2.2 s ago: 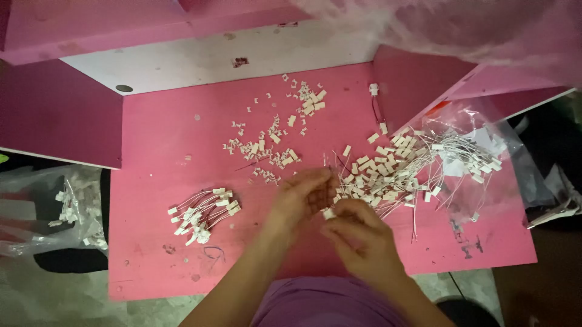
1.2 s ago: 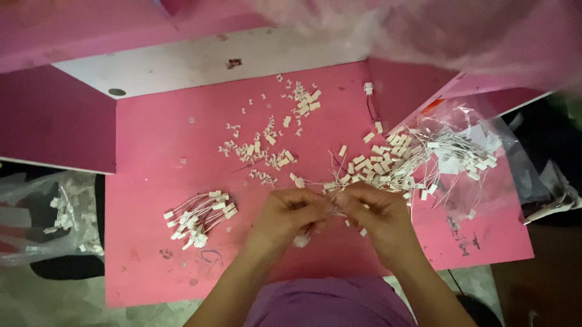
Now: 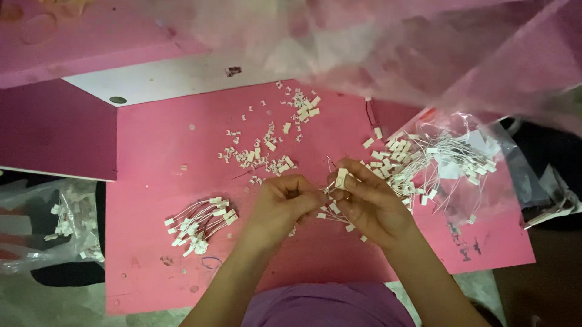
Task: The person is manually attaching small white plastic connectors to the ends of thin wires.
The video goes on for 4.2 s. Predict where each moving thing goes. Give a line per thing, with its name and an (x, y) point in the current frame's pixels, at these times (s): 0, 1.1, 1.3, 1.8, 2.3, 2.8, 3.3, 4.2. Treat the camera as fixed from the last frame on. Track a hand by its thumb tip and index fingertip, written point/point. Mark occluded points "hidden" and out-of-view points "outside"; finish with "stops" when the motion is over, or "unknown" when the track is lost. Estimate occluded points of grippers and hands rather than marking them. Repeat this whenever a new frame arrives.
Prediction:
white plug with short red and black wires: (296, 223) (321, 206) (321, 202) (324, 198) (310, 202) (298, 206) (314, 218) (328, 194)
small cream connector housing: (341, 178) (342, 200) (336, 205) (336, 201) (329, 204) (335, 199) (335, 210) (328, 189)
left hand: (320, 197)/(317, 204) (320, 220)/(315, 220) (319, 220)/(312, 220) (319, 212)/(323, 211) (319, 207)/(316, 210) (285, 183)/(289, 186) (279, 179)/(272, 183) (317, 195)/(321, 184)
right hand: (352, 182)/(337, 164) (356, 191)/(339, 196) (345, 198)/(334, 200) (342, 195)/(331, 199) (334, 198)/(322, 197) (345, 192)/(336, 197) (338, 201)/(332, 207) (336, 182)/(332, 186)

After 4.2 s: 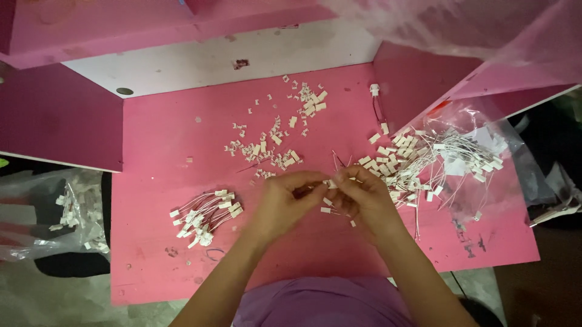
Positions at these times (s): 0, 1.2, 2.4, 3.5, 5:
white plug with short red and black wires: (331, 188) (339, 223) (332, 231) hidden hidden
white two-wire lead with connector: hidden (319, 183) (322, 189) (336, 188) (327, 217)
left hand: (320, 189)/(324, 178) (309, 182)/(307, 179) (330, 179)/(336, 181) (340, 195)/(337, 199) (335, 204)/(346, 213)
right hand: (340, 176)/(335, 180) (365, 195)/(358, 195) (350, 197)/(343, 172) (365, 178)/(353, 180) (355, 174)/(355, 185)

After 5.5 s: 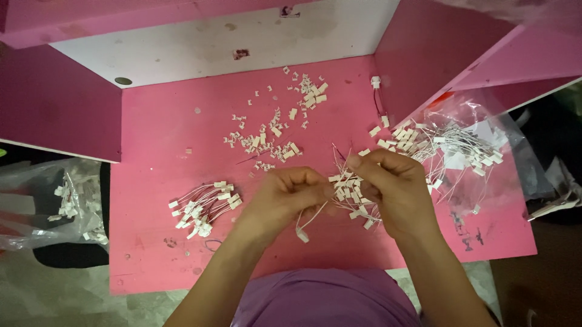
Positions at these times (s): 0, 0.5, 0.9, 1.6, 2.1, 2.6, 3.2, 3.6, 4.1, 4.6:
white plug with short red and black wires: hidden hidden hidden hidden hidden hidden hidden hidden (303, 196) (319, 194)
small cream connector housing: hidden hidden hidden hidden hidden (353, 182) (348, 187) stops
white two-wire lead with connector: (318, 205) (311, 204) (310, 205) (316, 194) (318, 191) (335, 189) hidden hidden hidden hidden
left hand: (326, 190)/(331, 194) (316, 184)/(327, 192) (317, 188)/(324, 196) (320, 180)/(324, 186) (325, 181)/(324, 189) (326, 196)/(326, 199) (328, 192)/(327, 197) (329, 193)/(325, 194) (280, 169)/(284, 174) (274, 177)/(269, 181)
right hand: (355, 160)/(360, 175) (353, 163)/(356, 178) (350, 164)/(352, 180) (348, 165)/(342, 178) (346, 166)/(338, 174) (365, 157)/(344, 178) (341, 165)/(320, 167) (339, 166)/(320, 165) (347, 176)/(332, 183) (349, 180)/(345, 190)

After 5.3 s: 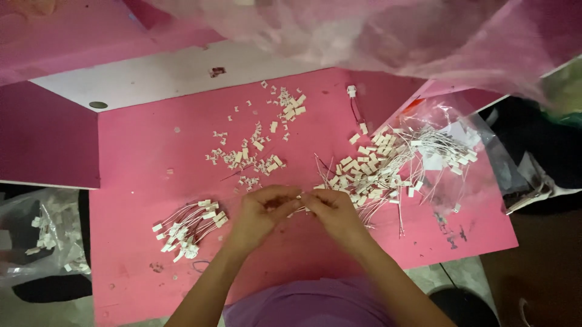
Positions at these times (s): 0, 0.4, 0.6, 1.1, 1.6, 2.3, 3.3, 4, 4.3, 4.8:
white plug with short red and black wires: (296, 210) (298, 208) (303, 208) (285, 209) (295, 210) (218, 215) hidden hidden hidden hidden
small cream connector housing: (303, 197) (303, 207) (303, 200) (305, 200) (309, 202) (221, 215) (195, 208) stops
white plug with short red and black wires: (289, 195) (289, 195) (289, 195) (289, 195) (289, 195) (289, 195) (302, 193) (283, 227) (282, 229) (288, 220)
left hand: (295, 203)/(299, 192) (297, 202)/(300, 195) (295, 204)/(298, 187) (300, 207)/(301, 195) (305, 210)/(305, 200) (229, 205)/(229, 201) (294, 196)/(300, 193) (300, 195)/(304, 195) (306, 203)/(306, 203) (300, 199)/(301, 200)
right hand: (307, 198)/(301, 203) (307, 199)/(302, 206) (309, 197)/(304, 209) (317, 189)/(312, 194) (315, 192)/(309, 192) (336, 206)/(335, 201) (300, 211)/(303, 203) (317, 188)/(308, 182) (322, 186)/(312, 185) (322, 189)/(313, 187)

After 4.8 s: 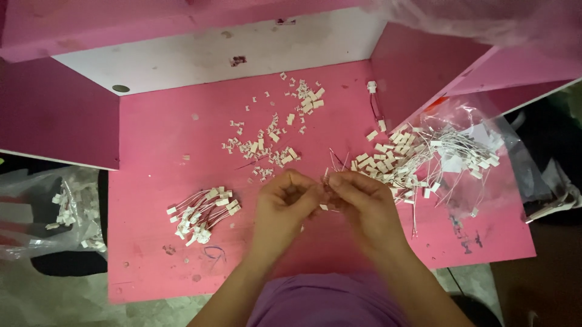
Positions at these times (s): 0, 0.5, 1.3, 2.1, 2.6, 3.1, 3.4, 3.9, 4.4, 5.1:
white plug with short red and black wires: (311, 209) (303, 219) (283, 221) (288, 225) (294, 218) (290, 220) (289, 220) (287, 220) (287, 223) (282, 214)
small cream connector housing: hidden hidden hidden (343, 163) (335, 186) (334, 189) (334, 188) (333, 188) (333, 191) (325, 194)
left hand: (316, 191)/(317, 192) (319, 190)/(320, 196) (297, 198)/(294, 203) (302, 205)/(301, 209) (314, 199)/(313, 203) (313, 201)/(308, 206) (310, 200)/(307, 206) (312, 203)/(306, 209) (308, 205)/(305, 209) (310, 199)/(307, 206)
right hand: (339, 182)/(330, 180) (336, 177)/(329, 173) (326, 187)/(327, 175) (336, 168)/(336, 160) (331, 196)/(326, 182) (332, 203)/(326, 186) (333, 202)/(327, 186) (330, 202)/(325, 186) (332, 205)/(326, 188) (324, 209)/(317, 196)

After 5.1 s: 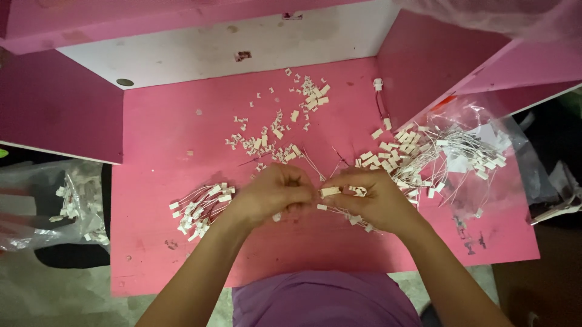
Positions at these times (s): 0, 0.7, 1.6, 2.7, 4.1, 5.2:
white plug with short red and black wires: (286, 210) (312, 192) (346, 216) (349, 157) (328, 156) (347, 172)
small cream connector housing: (330, 191) (322, 193) (354, 178) (362, 186) (355, 181) (358, 181)
white two-wire lead with connector: hidden hidden hidden (329, 207) (334, 177) (336, 184)
left hand: (314, 196)/(311, 202) (315, 198)/(309, 200) (322, 195)/(321, 189) (323, 206)/(330, 215) (322, 183)/(322, 186) (322, 188)/(316, 194)
right hand: (328, 206)/(322, 193) (329, 190)/(322, 189) (358, 178)/(354, 176) (365, 172)/(356, 166) (360, 174)/(350, 160) (367, 161)/(342, 177)

